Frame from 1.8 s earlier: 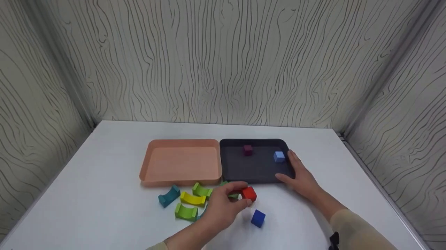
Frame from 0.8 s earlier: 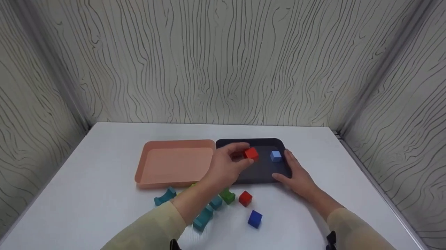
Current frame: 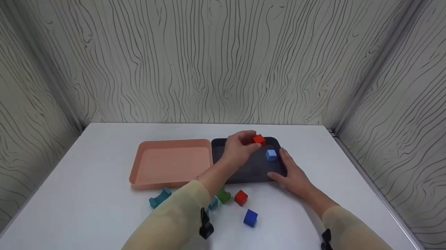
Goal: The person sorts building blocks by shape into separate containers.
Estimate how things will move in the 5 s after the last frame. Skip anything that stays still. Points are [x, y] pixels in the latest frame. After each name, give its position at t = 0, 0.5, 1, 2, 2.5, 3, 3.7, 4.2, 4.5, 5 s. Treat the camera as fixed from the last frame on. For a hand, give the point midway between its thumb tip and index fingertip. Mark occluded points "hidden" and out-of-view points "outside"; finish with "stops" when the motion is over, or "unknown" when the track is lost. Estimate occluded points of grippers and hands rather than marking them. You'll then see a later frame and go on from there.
red cube: [259, 140] [260, 141] [256, 144] [262, 152] [261, 153] stops
left hand: [264, 145] [264, 145] [261, 148] [267, 156] [266, 158] [266, 158] [266, 157] [269, 148] [268, 142] [270, 141]

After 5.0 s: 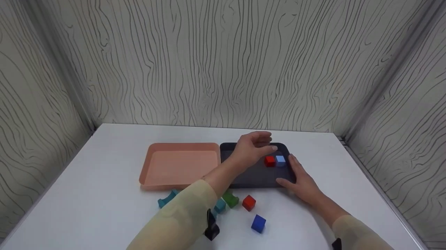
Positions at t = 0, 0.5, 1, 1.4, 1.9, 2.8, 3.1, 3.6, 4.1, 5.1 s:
left hand: [279, 146] [280, 155] [272, 178] [268, 199] [268, 223] [270, 228] [268, 228] [266, 228] stops

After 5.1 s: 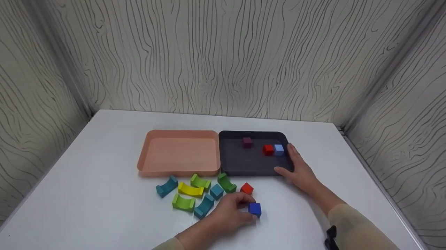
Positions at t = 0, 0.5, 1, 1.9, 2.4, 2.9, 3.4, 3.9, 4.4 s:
dark blue cube: [254, 210] [256, 205] [254, 183] [256, 143] [255, 139] [254, 144] [256, 147] stops
left hand: [260, 217] [262, 212] [261, 189] [263, 150] [261, 146] [260, 150] [261, 153] stops

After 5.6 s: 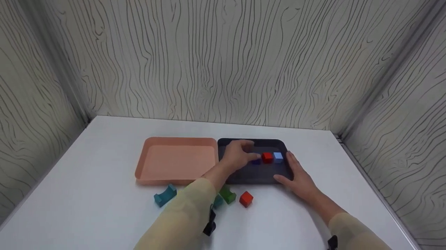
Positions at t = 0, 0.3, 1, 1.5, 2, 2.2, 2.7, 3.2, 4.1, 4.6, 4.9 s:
orange-red cube: [246, 199] [246, 199] [246, 199] [246, 199] [246, 199] [246, 199] [247, 198] [249, 201] [265, 215] stops
left hand: [261, 154] [261, 154] [259, 170] [257, 187] [254, 194] [255, 195] [255, 197] [258, 203] [276, 221] stops

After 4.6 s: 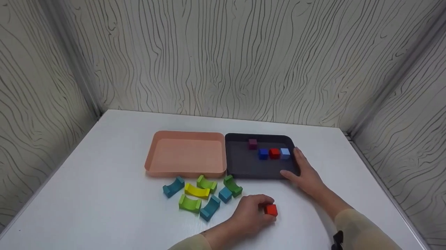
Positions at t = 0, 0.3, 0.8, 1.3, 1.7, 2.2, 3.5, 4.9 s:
orange-red cube: [271, 210] [272, 211] [272, 204] [269, 180] [262, 159] [256, 144] [253, 146] [253, 151]
left hand: [281, 216] [282, 217] [282, 209] [279, 184] [271, 165] [264, 149] [260, 150] [260, 155]

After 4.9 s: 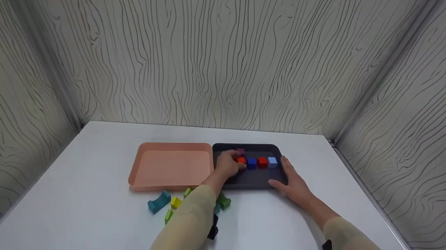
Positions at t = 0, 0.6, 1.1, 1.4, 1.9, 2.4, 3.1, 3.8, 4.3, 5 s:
left hand: [248, 165] [251, 160] [231, 183] [227, 199] [230, 207] [231, 217] [229, 220] [230, 220] [231, 219] [232, 209]

